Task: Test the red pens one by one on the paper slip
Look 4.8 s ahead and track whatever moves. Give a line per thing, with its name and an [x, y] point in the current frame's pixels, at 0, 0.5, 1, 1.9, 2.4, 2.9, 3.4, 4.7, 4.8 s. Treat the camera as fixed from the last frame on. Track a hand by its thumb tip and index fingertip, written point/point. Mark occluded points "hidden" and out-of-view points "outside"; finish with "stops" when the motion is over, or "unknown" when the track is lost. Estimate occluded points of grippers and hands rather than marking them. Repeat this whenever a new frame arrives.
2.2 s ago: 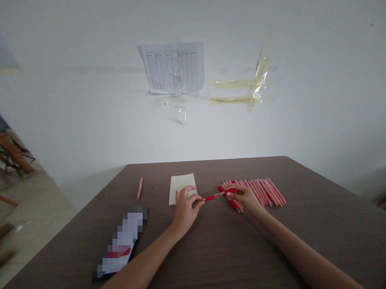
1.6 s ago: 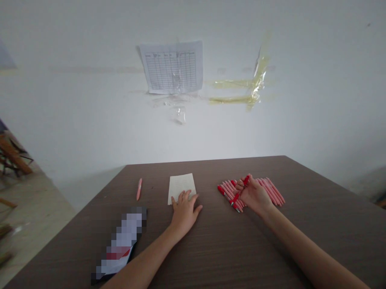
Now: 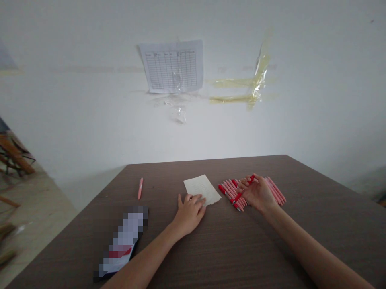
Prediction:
red pen: [244, 189] [246, 190] [233, 189] [232, 197] [232, 197] [234, 196] [240, 188] [251, 186] [251, 185]
paper slip: [201, 190] [203, 192] [209, 198] [209, 199] [210, 199] [210, 199] [210, 199] [207, 197] [206, 197]
left hand: [205, 207]/[207, 200] [198, 204]/[199, 195] [206, 213]/[206, 201] [208, 214]/[207, 200] unknown
right hand: [251, 173]/[252, 181] [245, 176]/[244, 178] [231, 187]/[233, 187] [226, 198]/[226, 198] [227, 198]/[226, 199] [228, 196]/[227, 197] [233, 184]/[233, 191] [266, 171]/[257, 186] [267, 171]/[256, 185]

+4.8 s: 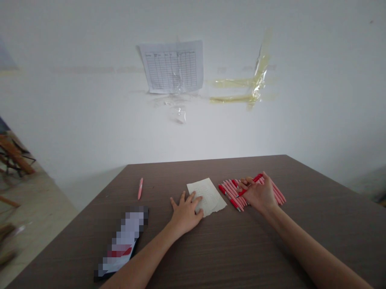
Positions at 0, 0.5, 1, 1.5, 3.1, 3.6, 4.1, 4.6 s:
red pen: [250, 185] [245, 183] [233, 188] [235, 185] [240, 191] stops
paper slip: [206, 197] [204, 193] [192, 191] [188, 191] [178, 190] stops
pink pen with grip section: [141, 189] [141, 189] [141, 189] [141, 189] [142, 186] [142, 187] [167, 187] [197, 187]
left hand: [202, 211]/[202, 198] [197, 205]/[201, 197] [184, 202]/[189, 196] [190, 202]/[188, 195] [145, 189]/[141, 193] [141, 192]/[137, 195] unknown
right hand: [266, 171]/[255, 185] [247, 174]/[244, 176] [230, 189]/[230, 190] [231, 187]/[230, 187] [256, 183]/[256, 181] [255, 184]/[255, 181] [253, 182]/[255, 181] [251, 183]/[252, 180]

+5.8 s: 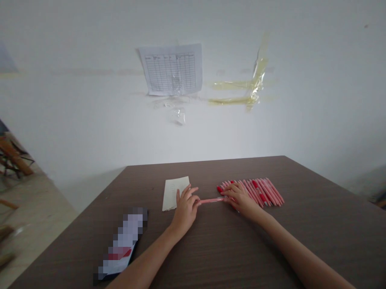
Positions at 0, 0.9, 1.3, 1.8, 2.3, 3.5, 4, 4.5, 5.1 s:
right hand: [224, 199]/[221, 194] [223, 201]/[222, 202] [222, 201]/[221, 203] [223, 198]/[221, 200] [224, 195]/[223, 198] [223, 196]/[223, 195] stops

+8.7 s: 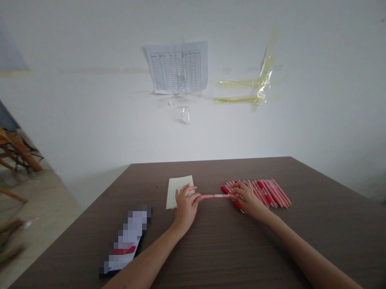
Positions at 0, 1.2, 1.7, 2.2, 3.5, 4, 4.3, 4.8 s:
pink pen with grip section: [215, 196] [202, 199] stops
pink pen barrel: hidden [228, 191] [227, 194] [223, 203] [220, 205] [221, 204] [223, 200] [223, 201]
left hand: [201, 196]/[203, 197] [198, 202]/[198, 202] [199, 201]/[199, 200] [207, 208]/[209, 206] [210, 209]/[211, 208] [209, 209]/[210, 208] [208, 208]/[209, 208] [205, 209]/[206, 203]
right hand: [231, 195]/[231, 195] [236, 191]/[237, 193] [234, 194]/[235, 194] [231, 201]/[231, 201] [228, 206]/[227, 202] [229, 203]/[229, 201] [230, 203]/[233, 202] [229, 208]/[234, 206]

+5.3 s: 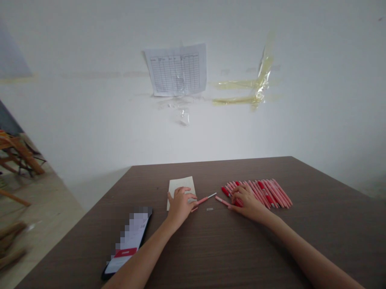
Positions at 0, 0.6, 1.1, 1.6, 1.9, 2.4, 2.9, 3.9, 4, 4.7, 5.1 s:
pink pen with grip section: [202, 201] [202, 200] [204, 197] [210, 202] [211, 203] [206, 199] [198, 194] [198, 194] [198, 194] [214, 206] [215, 208]
white pen refill: [212, 196] [212, 195] [214, 191] [222, 198] [223, 199] [222, 197] [220, 192] [216, 203] stops
left hand: [197, 202]/[197, 201] [198, 202]/[198, 203] [199, 199]/[199, 199] [206, 204]/[205, 203] [206, 205]/[206, 204] [201, 200]/[202, 199] [194, 195]/[195, 195] [194, 195]/[195, 196] [194, 195]/[195, 196] [211, 207]/[211, 206] [212, 209]/[212, 208]
right hand: [229, 207]/[234, 206] [229, 203]/[230, 202] [230, 200]/[229, 197] [229, 199]/[226, 196] [229, 199]/[228, 199] [232, 196]/[231, 197] [235, 192]/[234, 193] [229, 208]/[233, 210] [228, 209]/[232, 210] [225, 205]/[223, 203] [224, 208]/[223, 208]

